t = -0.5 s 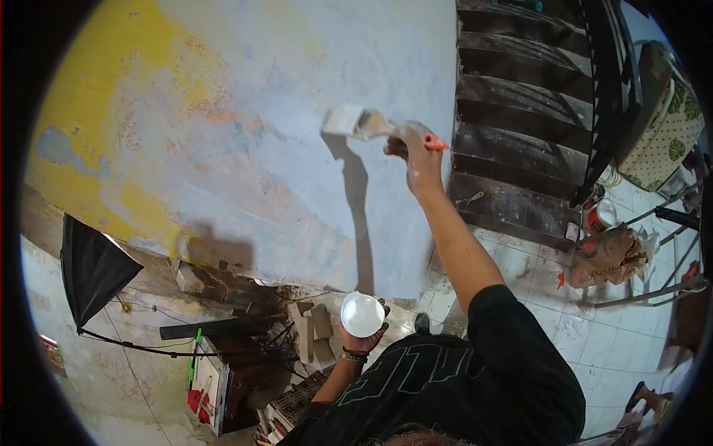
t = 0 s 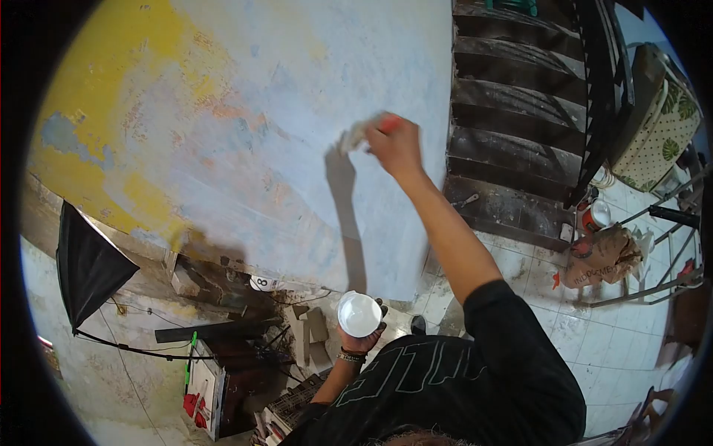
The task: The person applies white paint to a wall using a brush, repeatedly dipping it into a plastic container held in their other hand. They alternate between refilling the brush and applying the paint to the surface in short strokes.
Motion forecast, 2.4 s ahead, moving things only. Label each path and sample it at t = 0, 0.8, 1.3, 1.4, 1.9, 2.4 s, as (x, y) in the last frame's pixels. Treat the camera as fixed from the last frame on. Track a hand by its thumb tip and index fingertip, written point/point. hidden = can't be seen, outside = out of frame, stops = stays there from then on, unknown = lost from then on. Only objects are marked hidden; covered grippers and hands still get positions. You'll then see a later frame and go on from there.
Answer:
paint brush with orange-tipped handle: (363, 133) (393, 207) outside (263, 0) (389, 142) outside
right hand: (369, 128)/(367, 135) (407, 201)/(406, 210) outside outside/(284, 2) (397, 132)/(398, 145) outside

